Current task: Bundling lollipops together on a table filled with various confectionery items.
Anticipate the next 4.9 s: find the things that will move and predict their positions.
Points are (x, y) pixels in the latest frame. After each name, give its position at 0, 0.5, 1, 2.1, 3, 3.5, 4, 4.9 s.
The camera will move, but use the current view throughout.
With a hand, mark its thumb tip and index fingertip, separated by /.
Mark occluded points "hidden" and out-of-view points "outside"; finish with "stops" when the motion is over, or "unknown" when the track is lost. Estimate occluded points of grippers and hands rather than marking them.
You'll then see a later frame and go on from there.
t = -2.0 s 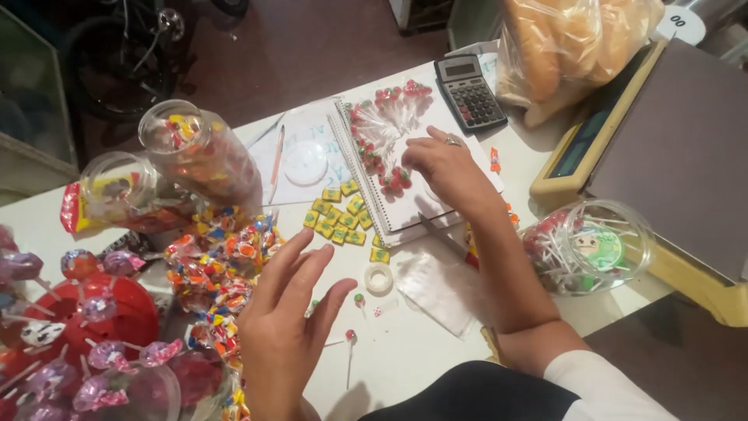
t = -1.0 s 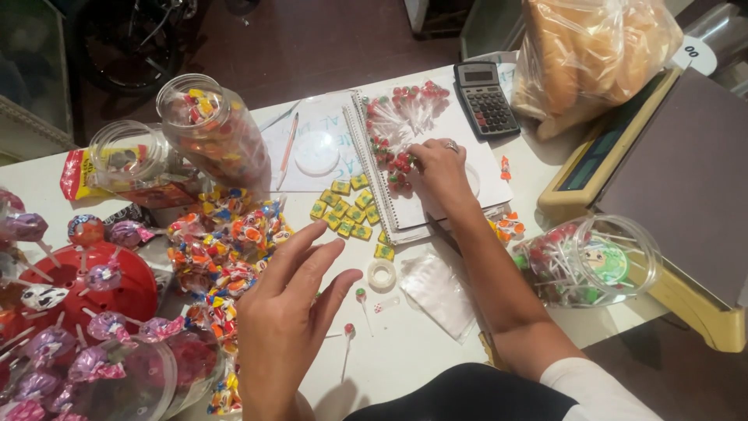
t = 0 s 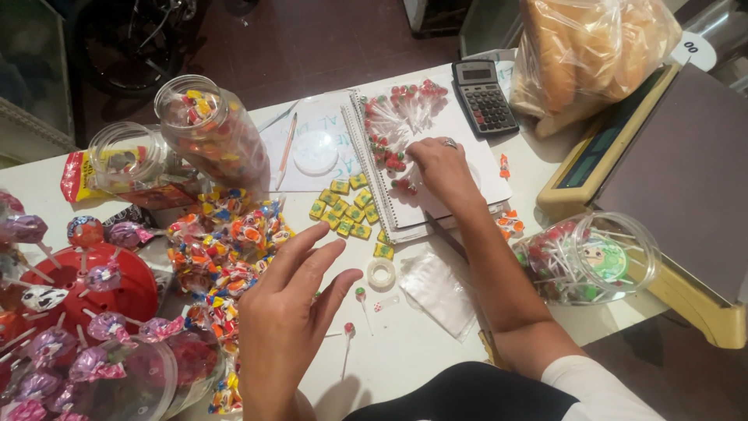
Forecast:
left hand: (356, 270)/(341, 249) (355, 273)/(339, 249) (354, 273)/(338, 250) (355, 274)/(339, 250) (319, 295)/(306, 278) (300, 362)/(294, 346) (329, 362)/(314, 340) (333, 283)/(325, 281)
right hand: (425, 156)/(414, 164) (413, 159)/(408, 160) (418, 159)/(413, 167) (426, 161)/(409, 150) (416, 219)/(408, 200) (339, 327)/(311, 314) (309, 330)/(285, 319) (335, 246)/(342, 245)

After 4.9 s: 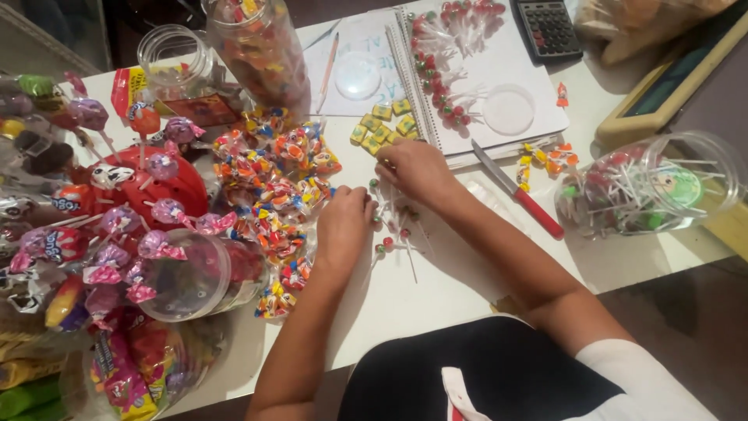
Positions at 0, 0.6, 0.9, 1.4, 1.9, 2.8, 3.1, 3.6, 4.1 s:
bunch of small red and green lollipops: hidden (337, 181) (345, 178) (332, 172) (321, 178) (314, 180) (319, 178) (326, 180) (332, 183)
left hand: (374, 205)/(366, 203) (346, 184)/(339, 168) (358, 187)/(350, 168) (325, 179)/(322, 156) (327, 190)/(332, 163) (324, 187)/(334, 178) (327, 190)/(338, 173) (330, 191)/(346, 184) (339, 192)/(349, 191)
right hand: (377, 169)/(385, 169) (369, 163)/(375, 148) (359, 182)/(352, 167) (352, 186)/(351, 159) (355, 189)/(352, 178) (363, 207)/(353, 190) (365, 219)/(366, 218) (349, 188)/(340, 175) (347, 187)/(342, 172)

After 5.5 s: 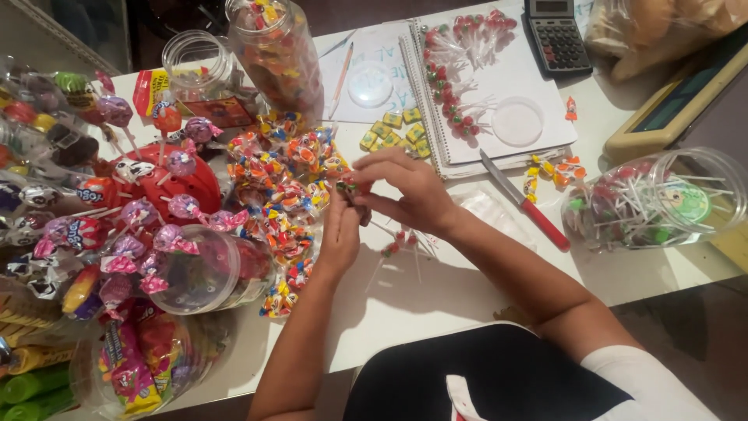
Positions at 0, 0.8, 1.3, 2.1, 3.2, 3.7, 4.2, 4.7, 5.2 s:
bunch of small red and green lollipops: (348, 188) (364, 214) (372, 226) (369, 218) (355, 208) stops
left hand: (356, 208)/(364, 194) (375, 213)/(372, 198) (374, 233)/(372, 221) (372, 231)/(363, 223) (345, 211)/(346, 198) (346, 215)/(345, 200) stops
right hand: (356, 197)/(351, 177) (352, 220)/(325, 194) (403, 189)/(394, 186) (410, 190)/(406, 188) (406, 223)/(404, 217) (405, 228)/(396, 221) (387, 202)/(389, 201) (418, 226)/(415, 211) (421, 223)/(407, 209)

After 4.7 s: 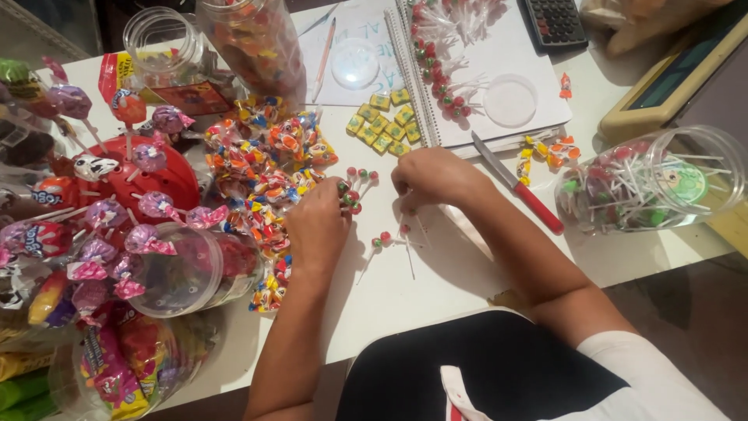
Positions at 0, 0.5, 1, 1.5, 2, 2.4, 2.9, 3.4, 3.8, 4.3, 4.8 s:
bunch of small red and green lollipops: (348, 199) (345, 197) (345, 196) (345, 197) (346, 197) (346, 198) (346, 199) (346, 198) (345, 197) (336, 194) (334, 192)
small red lollipop: (386, 237) (386, 237) (386, 237) (386, 237) (386, 237) (386, 237) (386, 237) (386, 237) (386, 237) (351, 226) hidden
left hand: (340, 205)/(337, 186) (335, 205)/(334, 186) (336, 207)/(334, 188) (336, 205)/(334, 189) (335, 203)/(334, 188) (335, 203)/(334, 189) (336, 205)/(335, 188) (336, 205)/(333, 186) (335, 202)/(332, 186) (328, 199)/(324, 181) (325, 199)/(323, 178)
right hand: (407, 212)/(404, 196) (411, 209)/(396, 194) (413, 212)/(404, 207) (410, 210)/(406, 210) (379, 186)/(376, 183) (373, 180)/(375, 176) (383, 182)/(379, 174) (373, 171)/(367, 171) (369, 172)/(361, 172) (359, 227)/(350, 225) (365, 170)/(360, 165)

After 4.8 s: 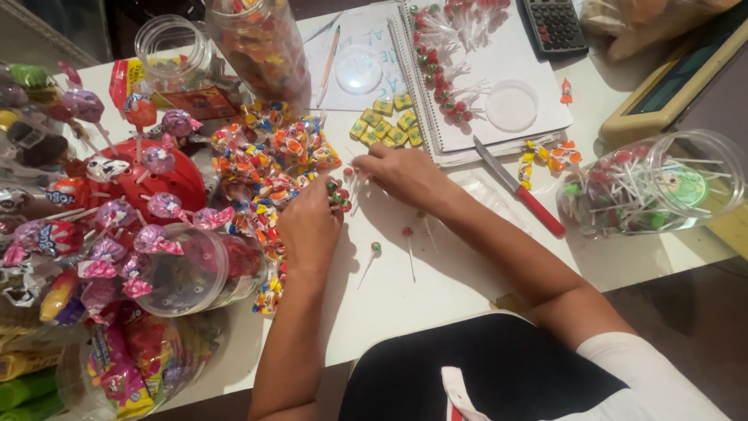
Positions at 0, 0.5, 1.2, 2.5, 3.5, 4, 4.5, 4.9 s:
roll of clear tape: (419, 189) (419, 189) (419, 189) (420, 144) (420, 138) stops
bunch of small red and green lollipops: (338, 196) (346, 192) (405, 140) (358, 161) (362, 170) (381, 181) (364, 186) (358, 156)
left hand: (329, 203)/(327, 182) (354, 205)/(349, 185) (403, 152)/(396, 134) (425, 148)/(387, 174) (402, 138)/(385, 170) (427, 152)/(394, 175) (412, 146)/(391, 177) (393, 127)/(378, 154)
right hand: (369, 174)/(363, 169) (404, 159)/(390, 140) (414, 157)/(402, 123) (436, 162)/(426, 158) (430, 157)/(421, 152) (435, 151)/(425, 145) (434, 151)/(424, 145) (440, 126)/(414, 125)

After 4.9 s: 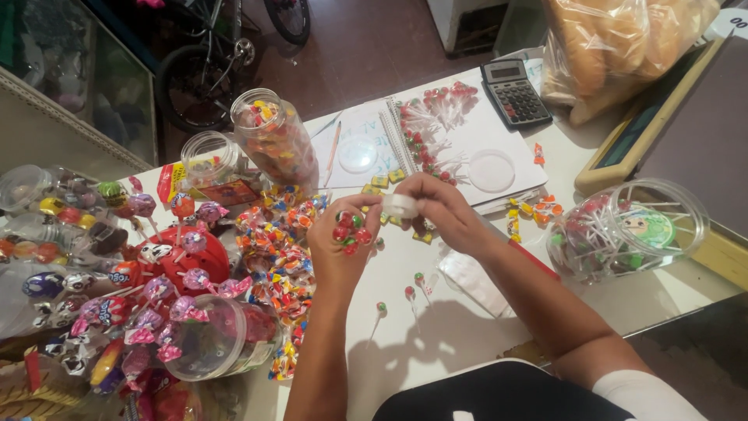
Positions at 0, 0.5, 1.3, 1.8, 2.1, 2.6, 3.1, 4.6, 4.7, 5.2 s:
roll of clear tape: (399, 207) (394, 163) (389, 167) (399, 171) (395, 172) (389, 169) (395, 183) (394, 176) stops
bunch of small red and green lollipops: (351, 230) (351, 197) (353, 195) (327, 197) (349, 200) (352, 197) (355, 203) (324, 189) (323, 187) (332, 183)
left hand: (377, 205)/(367, 227) (385, 174)/(366, 193) (368, 169)/(367, 179) (353, 177)/(344, 197) (384, 184)/(373, 183) (371, 173)/(367, 173) (378, 193)/(376, 199) (359, 182)/(354, 184) (364, 180)/(365, 185) (379, 181)/(360, 202)
right hand: (416, 200)/(395, 201) (411, 148)/(392, 147) (399, 155)/(386, 155) (407, 148)/(389, 154) (404, 153)/(388, 155) (399, 164)/(386, 155) (400, 161)/(385, 165) (398, 161)/(386, 165) (402, 160)/(391, 160) (401, 171)/(390, 170)

